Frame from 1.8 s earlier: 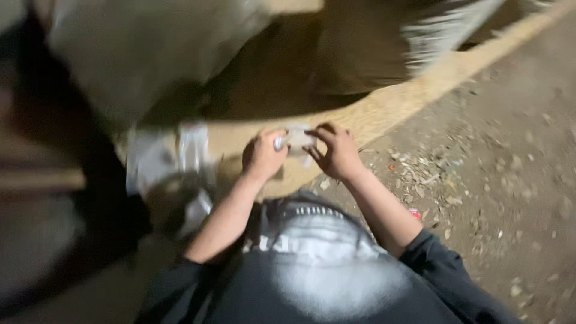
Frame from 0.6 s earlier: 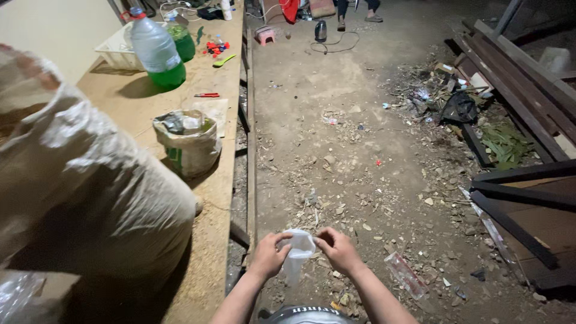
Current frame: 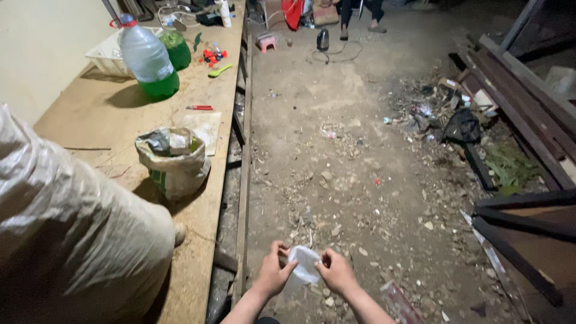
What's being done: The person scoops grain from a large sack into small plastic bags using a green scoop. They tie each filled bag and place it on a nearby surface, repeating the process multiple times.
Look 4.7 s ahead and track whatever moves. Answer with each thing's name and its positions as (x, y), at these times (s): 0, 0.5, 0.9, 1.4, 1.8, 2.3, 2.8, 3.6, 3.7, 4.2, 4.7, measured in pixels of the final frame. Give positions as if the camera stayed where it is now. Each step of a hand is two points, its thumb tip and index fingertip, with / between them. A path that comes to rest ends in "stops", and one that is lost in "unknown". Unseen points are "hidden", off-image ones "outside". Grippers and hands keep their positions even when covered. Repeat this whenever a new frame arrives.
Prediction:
small clear plastic bag: (304, 265) (296, 217) (289, 187) (290, 147) (283, 118) (264, 108) (247, 111) (201, 133) (201, 134) (207, 139) (215, 134)
green plastic scoop: hidden hidden (207, 150) (207, 150) (207, 150) (207, 150) (207, 150) (220, 196) (216, 196) hidden hidden
left hand: (295, 260)/(287, 249) (283, 209)/(281, 208) (278, 182)/(277, 182) (279, 148)/(277, 149) (273, 118)/(270, 119) (255, 113)/(252, 116) (232, 113)/(231, 115) (209, 152)/(203, 153) (213, 153)/(205, 153) (218, 157)/(208, 158) (222, 149)/(217, 151)
right hand: (316, 264)/(323, 262) (307, 213)/(311, 215) (300, 181)/(304, 184) (300, 138)/(303, 142) (298, 105)/(300, 108) (265, 91)/(269, 94) (251, 93)/(253, 96) (233, 158)/(227, 159) (229, 160)/(222, 161) (208, 156)/(198, 158) (249, 160)/(243, 166)

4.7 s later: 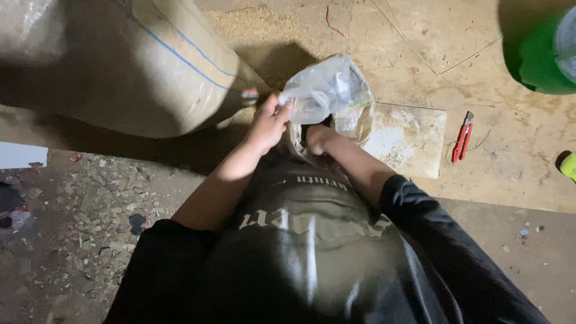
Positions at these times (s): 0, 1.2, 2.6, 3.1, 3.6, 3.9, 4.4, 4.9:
small clear plastic bag: (313, 95) (270, 95) (298, 88) (312, 86) (315, 94) (314, 92) (311, 91) (305, 96)
green plastic scoop: hidden (341, 120) (348, 113) (325, 122) (305, 129) (294, 133) (302, 123) (330, 119)
left hand: (290, 106)/(291, 101) (251, 85)/(244, 70) (278, 74)/(274, 68) (290, 83)/(286, 73) (293, 88)/(290, 79) (293, 87)/(289, 78) (291, 83)/(286, 76) (292, 89)/(289, 81)
right hand: (317, 147)/(313, 141) (381, 127)/(373, 125) (371, 129)/(373, 126) (302, 110)/(302, 104) (298, 134)/(294, 130) (301, 133)/(298, 133) (327, 134)/(327, 129) (364, 125)/(360, 124)

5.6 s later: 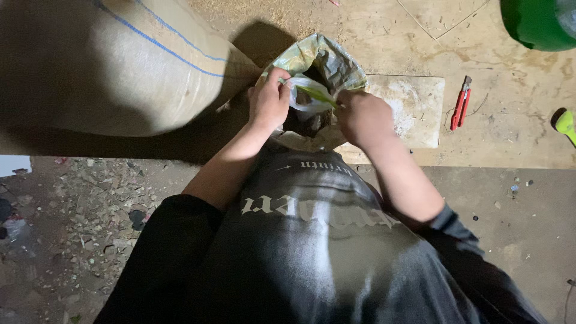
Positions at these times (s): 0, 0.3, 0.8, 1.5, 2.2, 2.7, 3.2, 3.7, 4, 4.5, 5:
small clear plastic bag: (308, 97) (306, 95) (319, 110) (328, 99) (336, 96) (333, 86) (334, 86) (327, 80) (328, 82) (323, 68) (319, 58)
green plastic scoop: (318, 95) (352, 96) (330, 96) (360, 76) (334, 68) (333, 62) (367, 69) (367, 80) (339, 83) (340, 66) (311, 106)
left hand: (289, 83)/(287, 77) (287, 76)/(284, 71) (311, 98)/(319, 87) (306, 94)/(307, 80) (324, 109)/(331, 94) (321, 89)/(322, 86) (320, 84)/(316, 84) (322, 80)/(315, 82) (320, 77)/(317, 79) (304, 66)/(303, 66) (304, 56)/(301, 59)
right hand: (335, 107)/(340, 104) (377, 115)/(383, 112) (343, 116)/(348, 105) (357, 90)/(361, 88) (329, 96)/(336, 88) (344, 76)/(340, 78) (383, 86)/(378, 82) (390, 93)/(385, 90) (358, 95)/(356, 96) (364, 87)/(363, 71) (331, 116)/(326, 106)

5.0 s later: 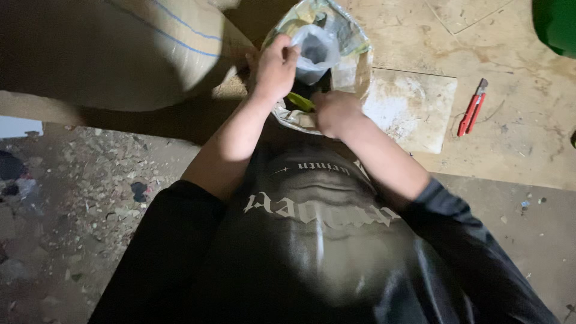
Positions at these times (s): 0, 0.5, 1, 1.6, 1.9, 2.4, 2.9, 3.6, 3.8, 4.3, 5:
small clear plastic bag: (314, 52) (309, 59) (309, 56) (311, 53) (310, 57) (312, 64) (312, 62) (328, 59) (327, 63) (319, 59) (318, 60)
green plastic scoop: (301, 102) hidden hidden (316, 88) (334, 95) (330, 64) (330, 60) (321, 81) (318, 86) (313, 97) (351, 87)
left hand: (298, 49)/(295, 51) (291, 64)/(287, 63) (290, 56)/(288, 50) (294, 51)/(290, 51) (295, 52)/(292, 49) (298, 60)/(299, 48) (293, 51)/(293, 48) (309, 57)/(309, 52) (307, 63)/(308, 54) (300, 49)/(301, 44) (302, 54)/(303, 45)
right hand: (321, 114)/(318, 103) (303, 72)/(303, 70) (308, 103)/(301, 100) (333, 94)/(336, 91) (364, 100)/(360, 94) (345, 65)/(356, 62) (350, 83)/(359, 80) (315, 79)/(318, 69) (308, 109)/(312, 108) (325, 101)/(329, 98) (386, 94)/(385, 91)

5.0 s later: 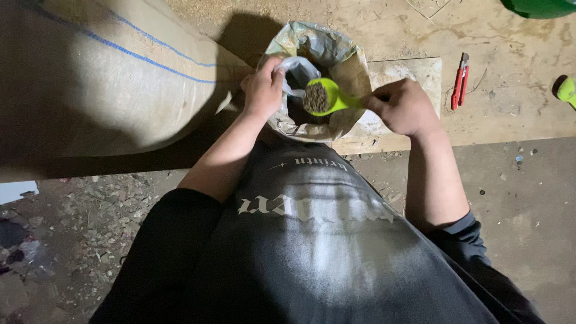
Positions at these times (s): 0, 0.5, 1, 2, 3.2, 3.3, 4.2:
green plastic scoop: (332, 97) (308, 85) (310, 79) hidden (312, 106) (321, 102) (316, 74)
left hand: (282, 72)/(282, 64) (285, 74)/(286, 72) (283, 75)/(284, 70) (280, 61)/(279, 56) (269, 60)/(270, 56) (271, 60)/(272, 57) (277, 60)/(278, 56)
right hand: (365, 100)/(364, 97) (328, 84)/(339, 89) (325, 89)/(333, 89) (311, 124)/(311, 114) (339, 106)/(336, 105) (352, 103)/(346, 99) (344, 92)/(345, 87)

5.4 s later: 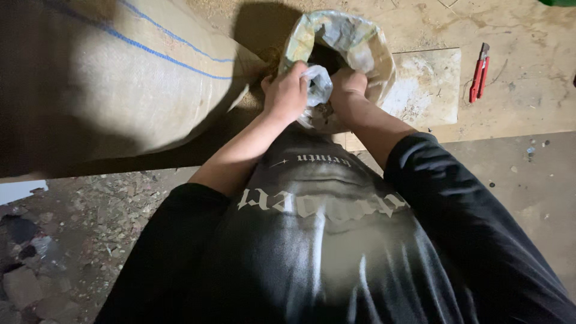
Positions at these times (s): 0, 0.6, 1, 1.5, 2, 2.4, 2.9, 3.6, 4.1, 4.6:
small clear plastic bag: (316, 86) (318, 82) (313, 72) (305, 75) (314, 83) (311, 77) (302, 74) (305, 84) (322, 80) (322, 94)
green plastic scoop: hidden hidden (324, 107) (342, 97) (320, 82) (351, 42) (350, 10) (356, 16) (390, 17) (363, 24)
left hand: (305, 78)/(307, 73) (307, 72)/(307, 65) (296, 60)/(296, 57) (291, 62)/(289, 58) (303, 71)/(304, 68) (291, 58)/(290, 55) (288, 58)/(292, 55) (303, 81)/(290, 70) (318, 69)/(305, 53) (317, 78)/(320, 66)
right hand: (336, 86)/(339, 84) (325, 127)/(332, 127) (340, 112)/(347, 108) (380, 100)/(378, 96) (328, 84)/(339, 85) (363, 89)/(381, 91) (322, 65)/(337, 67) (334, 81)/(342, 69) (347, 76)/(361, 66) (337, 93)/(351, 88)

